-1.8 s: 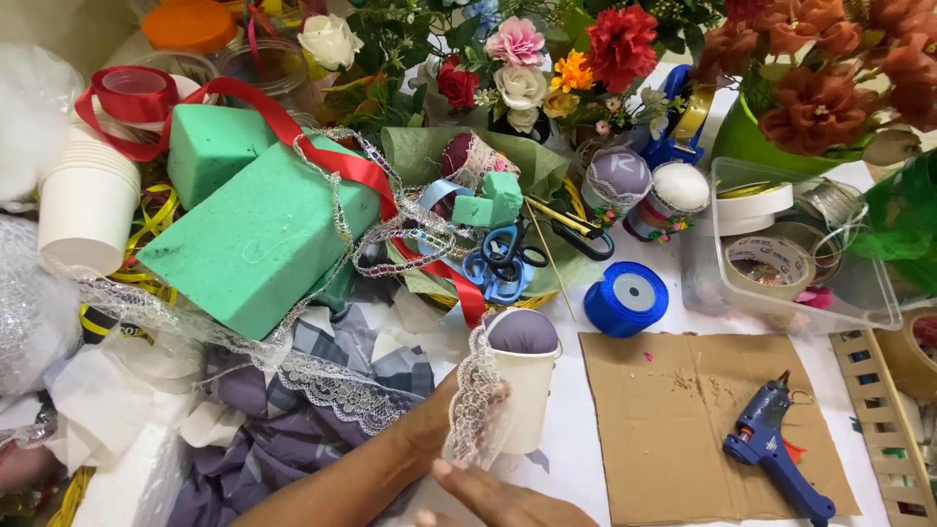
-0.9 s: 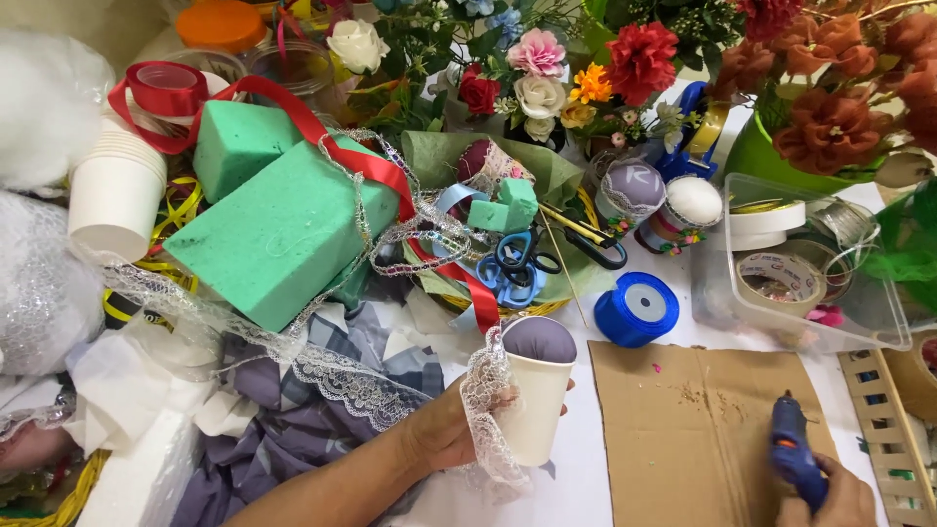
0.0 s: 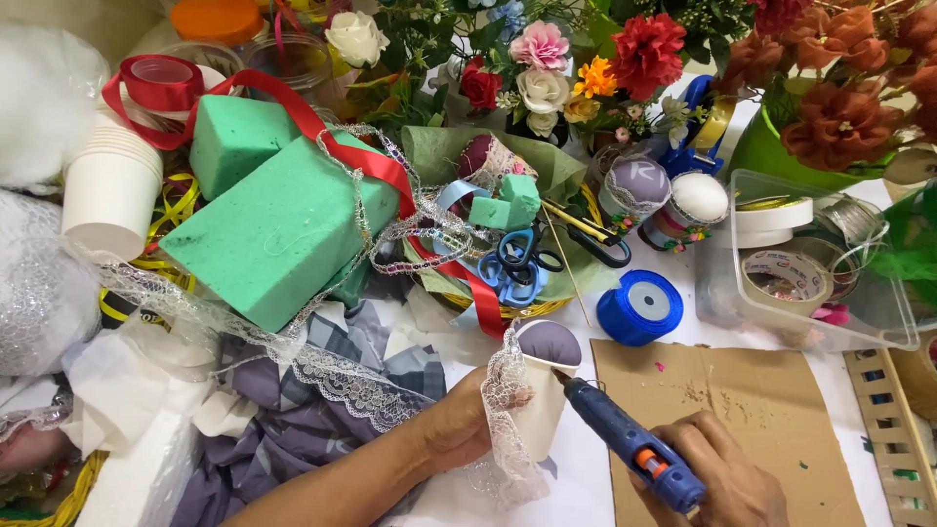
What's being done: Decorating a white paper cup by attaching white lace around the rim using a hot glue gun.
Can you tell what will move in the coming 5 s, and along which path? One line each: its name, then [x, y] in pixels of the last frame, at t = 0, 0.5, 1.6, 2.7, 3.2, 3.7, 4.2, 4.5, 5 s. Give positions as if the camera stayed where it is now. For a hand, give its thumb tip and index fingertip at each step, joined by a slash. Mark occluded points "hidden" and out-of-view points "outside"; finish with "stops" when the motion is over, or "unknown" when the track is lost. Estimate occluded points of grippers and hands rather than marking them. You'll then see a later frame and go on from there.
blue hot glue gun: [630, 442] [634, 441] [758, 430] [767, 440] stops
white lace strip: [505, 407] [508, 405] [510, 402] [575, 399] [578, 382] [571, 373] [571, 371] [575, 369] [578, 378]
left hand: [527, 391]/[554, 372] [533, 397]/[554, 375] [531, 390]/[541, 340] [535, 394]/[531, 344] [530, 396]/[539, 357] [527, 394]/[543, 370] [522, 388]/[551, 376] [524, 381]/[545, 351] [545, 401]/[541, 344]
right hand: [634, 471]/[644, 443] [638, 457]/[654, 459] [741, 448]/[761, 416] [580, 423]/[576, 423] [592, 396]/[597, 408] [589, 387]/[591, 391] [587, 388]/[596, 391] [586, 386]/[597, 392] [597, 384]/[610, 403]

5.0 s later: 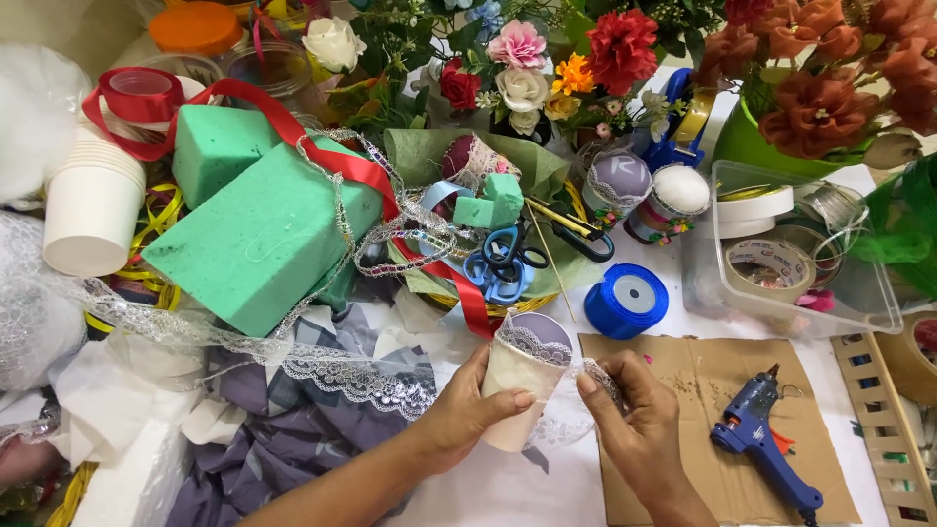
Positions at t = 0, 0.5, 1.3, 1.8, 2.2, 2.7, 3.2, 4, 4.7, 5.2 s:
blue hot glue gun: [756, 429] [756, 429] [756, 429] [763, 428] [659, 454] [618, 439] [613, 447] [761, 428] [745, 433] [745, 433]
white lace strip: [564, 373] [564, 378] [478, 400] [491, 407] [496, 409] [500, 409] [500, 408] [495, 401] [506, 399] [568, 404]
left hand: [531, 396]/[529, 341] [523, 394]/[521, 342] [506, 387]/[552, 366] [528, 392]/[554, 375] [530, 406]/[545, 366] [533, 402]/[538, 356] [532, 401]/[538, 353] [527, 392]/[527, 344] [537, 393]/[516, 350] [533, 391]/[506, 335]
right hand: [583, 379]/[597, 397] [588, 391]/[599, 382] [769, 455]/[797, 438] [783, 491]/[802, 431] [676, 513]/[675, 438] [648, 471]/[647, 440] [639, 482]/[651, 454] [770, 480]/[790, 434] [475, 504]/[528, 438] [602, 427]/[595, 391]

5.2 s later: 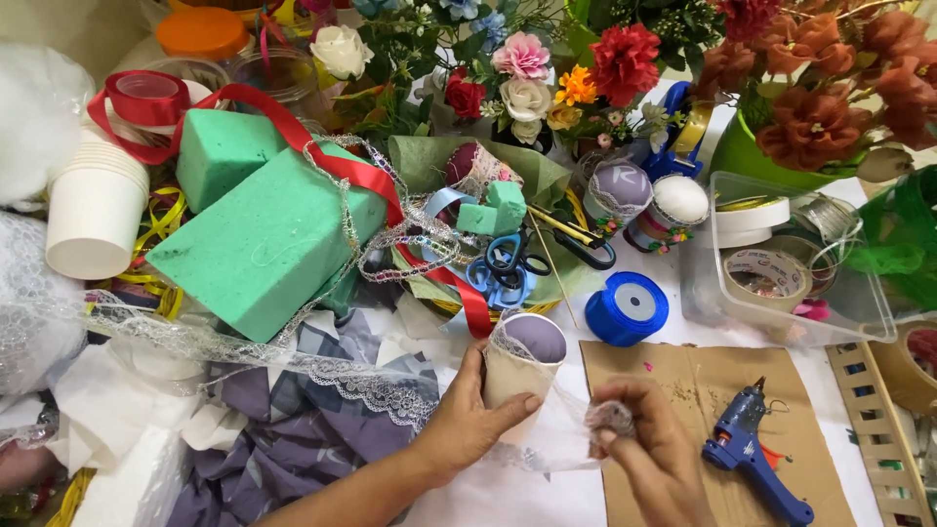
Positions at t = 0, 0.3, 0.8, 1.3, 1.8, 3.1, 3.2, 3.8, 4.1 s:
white lace strip: [571, 410] [572, 391] [569, 375] [564, 364] [562, 364] [566, 373] [566, 373] [555, 346] [549, 343]
left hand: [537, 397]/[509, 341] [540, 399]/[515, 349] [532, 397]/[530, 356] [527, 392]/[532, 353] [534, 401]/[527, 356] [542, 404]/[526, 351] [542, 406]/[526, 352] [515, 377]/[518, 340] [507, 376]/[520, 344]
right hand: [605, 433]/[598, 397] [585, 404]/[591, 405] [584, 390]/[602, 407] [578, 379]/[605, 405] [607, 374]/[593, 352] [560, 386]/[583, 323] [557, 387]/[588, 320] [619, 376]/[620, 346] [582, 383]/[608, 312]

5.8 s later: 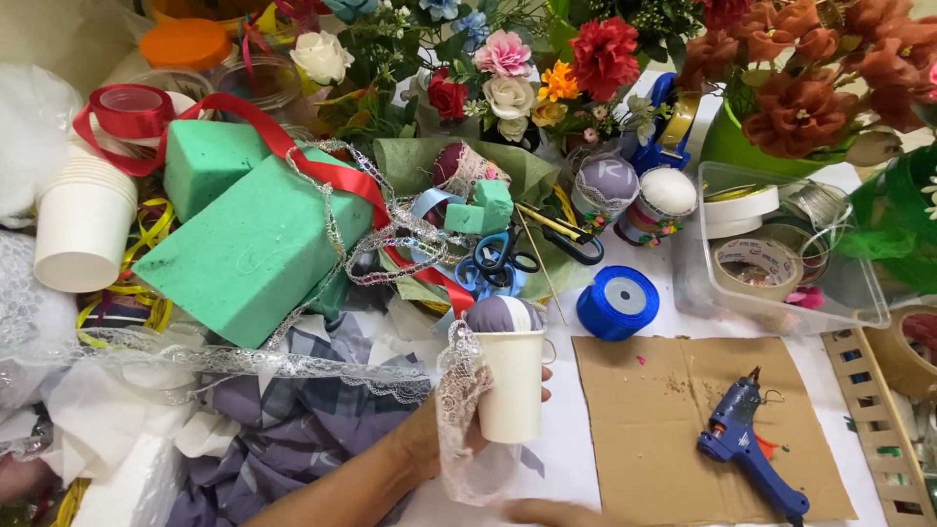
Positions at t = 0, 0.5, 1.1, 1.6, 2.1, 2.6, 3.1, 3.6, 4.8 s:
white paper cup with purple fabric ball: [509, 372] [517, 379] [526, 386] [521, 382] [521, 382] [517, 381] [517, 378] [511, 369] [501, 367]
blue hot glue gun: [741, 432] [739, 432] [640, 458] [607, 439] [635, 429] [629, 422] [668, 437] [755, 431] [757, 435]
white lace strip: [463, 398] [470, 402] [491, 408] [492, 405] [490, 404] [476, 401] [474, 396] [479, 390] [554, 380]
left hand: [489, 373]/[533, 352] [498, 392]/[543, 370] [518, 399]/[538, 386] [517, 390]/[533, 357] [513, 386]/[535, 370] [502, 379]/[540, 377] [500, 377]/[542, 378] [501, 383]/[528, 353] [512, 392]/[491, 332]

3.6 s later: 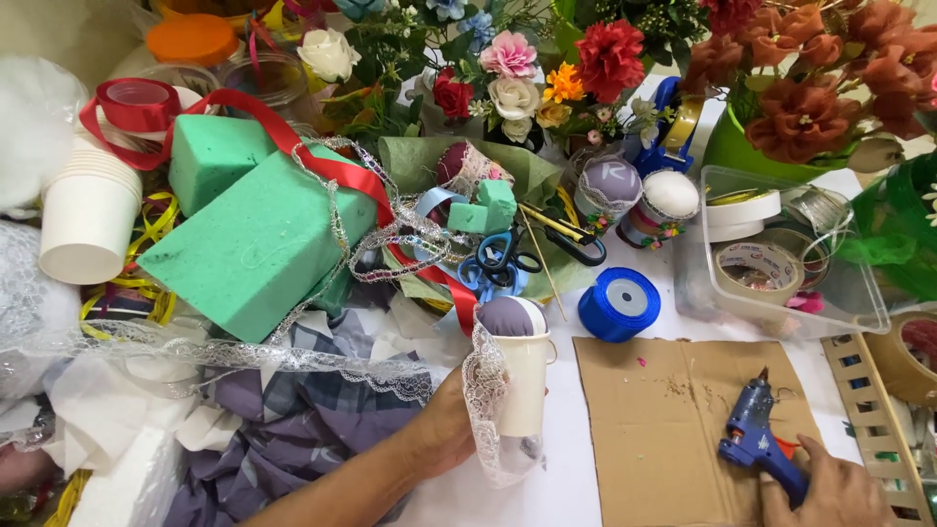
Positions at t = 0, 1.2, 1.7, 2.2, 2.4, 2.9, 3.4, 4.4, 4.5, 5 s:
white paper cup with purple fabric ball: [517, 367] [507, 366] [507, 374] [513, 380] [515, 383] [511, 387] [510, 378] [515, 369] [521, 365] [540, 366]
white lace strip: [485, 388] [559, 379] [559, 373] [557, 363] [555, 363] [556, 367] [557, 366] [571, 398] [542, 426] [477, 393]
left hand: [507, 381]/[534, 352] [518, 390]/[497, 331] [508, 381]/[510, 340] [509, 384]/[521, 349] [508, 384]/[524, 357] [490, 379]/[529, 360] [508, 384]/[524, 347] [507, 392]/[524, 345] [515, 393]/[529, 348] [519, 383]/[560, 348]
right hand: [768, 477]/[804, 440] [586, 392]/[577, 388] [567, 385]/[598, 414] [570, 378]/[605, 410] [567, 376]/[602, 408] [567, 376]/[566, 379] [558, 379]/[568, 386] [580, 443]/[585, 410] [552, 468]/[541, 444] [613, 504]/[613, 462]

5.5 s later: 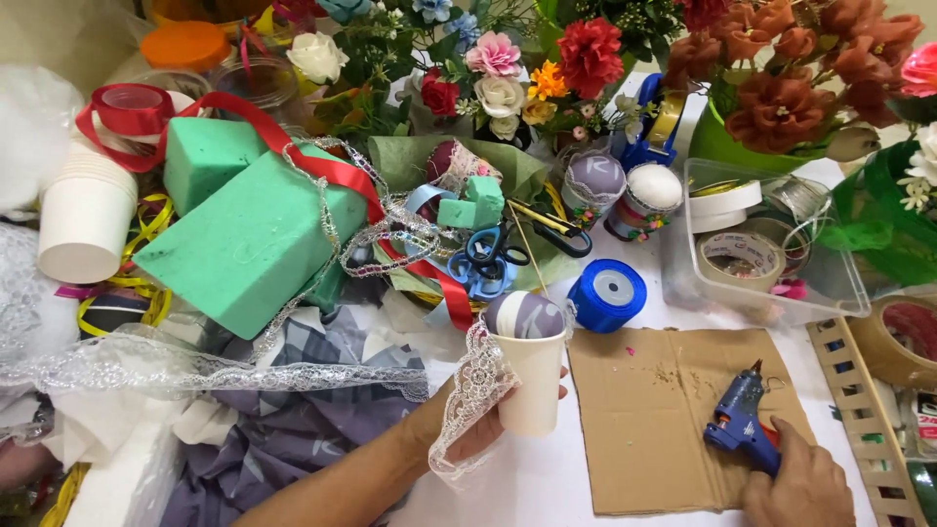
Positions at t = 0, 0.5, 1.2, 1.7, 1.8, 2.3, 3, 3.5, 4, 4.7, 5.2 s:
white paper cup with purple fabric ball: [529, 365] [531, 369] [527, 369] [523, 366] [522, 364] [513, 354] [510, 331] [487, 302] [480, 306] [470, 336] [500, 321]
blue hot glue gun: [744, 422] [632, 446] [611, 422] [626, 412] [621, 419] [727, 412] [754, 422] stops
white lace strip: [471, 392] [486, 401] [488, 398] [476, 398] [473, 395] [469, 388] [517, 374] [528, 361] [539, 361] [593, 389] [573, 373]
left hand: [507, 383]/[549, 350] [526, 393]/[537, 349] [525, 388]/[534, 346] [508, 382]/[540, 347] [505, 380]/[540, 348] [505, 367]/[528, 339] [529, 368]/[484, 307] [503, 344]/[455, 270] [498, 345]/[455, 286] [482, 347]/[459, 322] [514, 352]/[481, 306]
right hand: [765, 479]/[781, 420] [636, 486]/[638, 448] [614, 449]/[645, 451] [625, 434]/[650, 445] [624, 437]/[654, 454] [747, 441]/[752, 417] [523, 476]/[526, 413] [569, 409]/[559, 411] [550, 366]/[525, 373] [636, 410]/[634, 405] [632, 392]/[604, 382]

